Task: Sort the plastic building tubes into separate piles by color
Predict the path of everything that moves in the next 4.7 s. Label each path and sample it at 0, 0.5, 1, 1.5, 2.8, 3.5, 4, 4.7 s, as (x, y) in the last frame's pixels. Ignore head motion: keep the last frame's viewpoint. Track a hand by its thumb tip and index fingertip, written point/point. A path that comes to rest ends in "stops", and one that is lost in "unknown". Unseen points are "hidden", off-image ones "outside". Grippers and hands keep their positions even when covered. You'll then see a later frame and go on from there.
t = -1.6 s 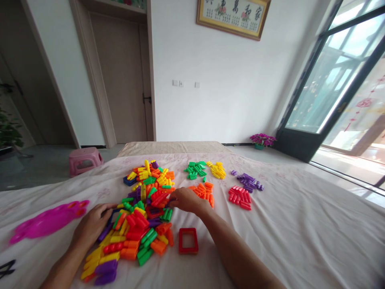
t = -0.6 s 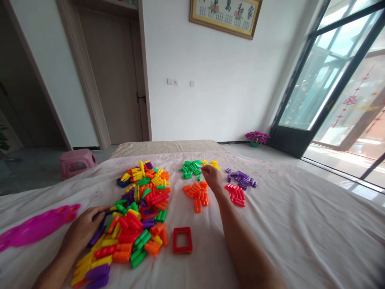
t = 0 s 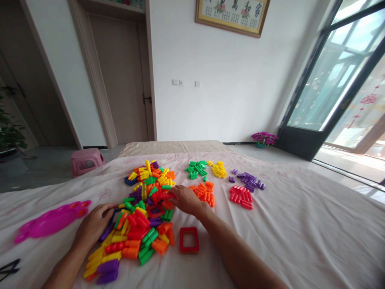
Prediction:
red tube: hidden (172, 192) (162, 198) (148, 208) (226, 187) hidden hidden hidden
red tube: hidden hidden hidden hidden (159, 195) (208, 178) (214, 182) (223, 189)
left hand: (113, 208)/(118, 206) (113, 208)/(117, 206) (118, 200)/(119, 195) (146, 207)/(148, 205) (143, 204)/(141, 203) (115, 203)/(115, 201) unknown
right hand: (168, 200)/(169, 196) (178, 191)/(178, 194) (165, 196)/(164, 195) (156, 208)/(157, 206) (165, 199)/(163, 193) (211, 177)/(210, 178) (203, 177)/(198, 177) (163, 200)/(160, 196)

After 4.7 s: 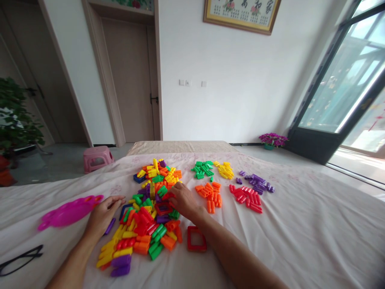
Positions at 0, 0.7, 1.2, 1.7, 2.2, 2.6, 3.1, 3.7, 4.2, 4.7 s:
green tube: hidden (182, 192) (182, 192) (195, 177) hidden hidden hidden hidden hidden hidden
right hand: (171, 199)/(167, 195) (235, 182)/(232, 183) (190, 186)/(186, 182) (196, 178)/(196, 177) (195, 180)/(192, 178) (172, 206)/(175, 195) (210, 178)/(208, 177) (180, 193)/(176, 187) (183, 190)/(182, 192) (207, 178)/(206, 183)

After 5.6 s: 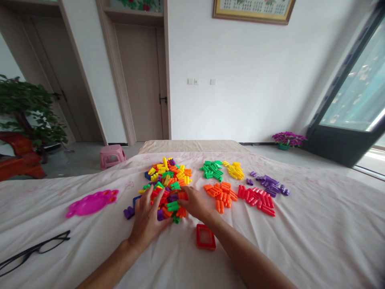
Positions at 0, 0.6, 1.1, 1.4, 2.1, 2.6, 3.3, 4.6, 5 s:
orange tube: hidden (190, 186) (221, 173) hidden hidden hidden hidden hidden hidden
left hand: (170, 214)/(164, 189) (187, 226)/(194, 217) (135, 192)/(138, 185) (129, 198)/(131, 195) (130, 198)/(133, 197) stops
right hand: (181, 201)/(179, 191) (192, 190)/(189, 182) (224, 177)/(220, 170) (230, 181)/(226, 178) (188, 208)/(186, 203) (205, 185)/(203, 187) (187, 205)/(175, 197) (249, 179)/(245, 173) (190, 201)/(182, 196)

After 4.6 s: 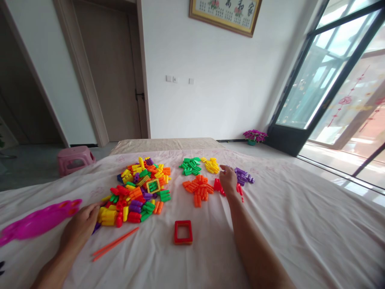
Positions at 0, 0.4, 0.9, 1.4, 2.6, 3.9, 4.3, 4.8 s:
red square frame: (153, 186) (153, 186) (153, 186) (153, 186) (153, 186) (152, 192) (146, 215) (152, 235)
green tube: hidden (149, 206) (147, 206) (192, 172) hidden hidden hidden hidden
right hand: (223, 172)/(220, 167) (168, 199)/(160, 195) (155, 213)/(151, 213) (192, 176)/(188, 171) (166, 199)/(164, 195) (159, 189)/(158, 187) (152, 212)/(151, 206) (161, 203)/(160, 199)

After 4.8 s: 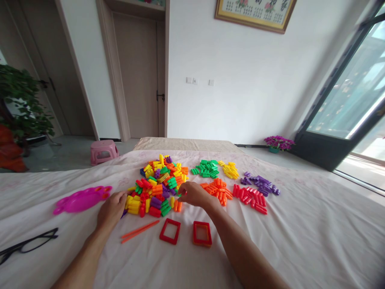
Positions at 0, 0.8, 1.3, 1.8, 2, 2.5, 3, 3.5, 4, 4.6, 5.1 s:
green tube: hidden hidden hidden (182, 188) (195, 176) hidden hidden hidden hidden hidden hidden
green tube block: hidden (172, 183) (172, 183) (172, 183) (172, 183) (172, 183) (173, 187) (194, 169) (197, 168) stops
orange tube: hidden hidden hidden hidden hidden hidden hidden hidden (184, 184) (204, 172) hidden
right hand: (180, 201)/(178, 197) (215, 180)/(213, 182) (182, 194)/(180, 191) (184, 189)/(183, 188) (196, 177)/(195, 176) (195, 179)/(189, 172) (175, 191)/(171, 182) (196, 172)/(195, 169) (181, 188)/(184, 183) (207, 171)/(204, 172) (211, 176)/(209, 178)

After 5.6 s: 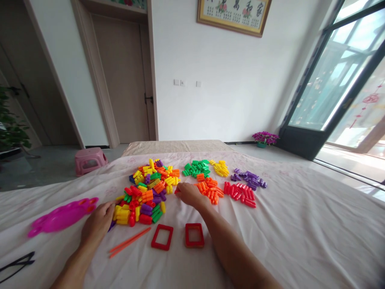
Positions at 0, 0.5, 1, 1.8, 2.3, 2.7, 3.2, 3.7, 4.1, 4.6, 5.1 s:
red square frame: (194, 234) (194, 234) (194, 234) (194, 234) (194, 234) (194, 234) (177, 250) (173, 259) stops
red tube block: hidden hidden hidden (167, 188) (235, 187) hidden hidden hidden hidden hidden hidden
yellow tube: (163, 207) (163, 207) (163, 207) (163, 207) (163, 207) (163, 207) (163, 207) (162, 208) (193, 172) (213, 165) hidden
right hand: (178, 193)/(178, 192) (223, 174)/(222, 174) (181, 188)/(174, 185) (171, 193)/(169, 186) (232, 185)/(233, 180) (216, 192)/(212, 189) (177, 217)/(169, 206) (164, 211)/(163, 207) (195, 176)/(195, 175) (215, 170)/(213, 166) (175, 187)/(170, 179)

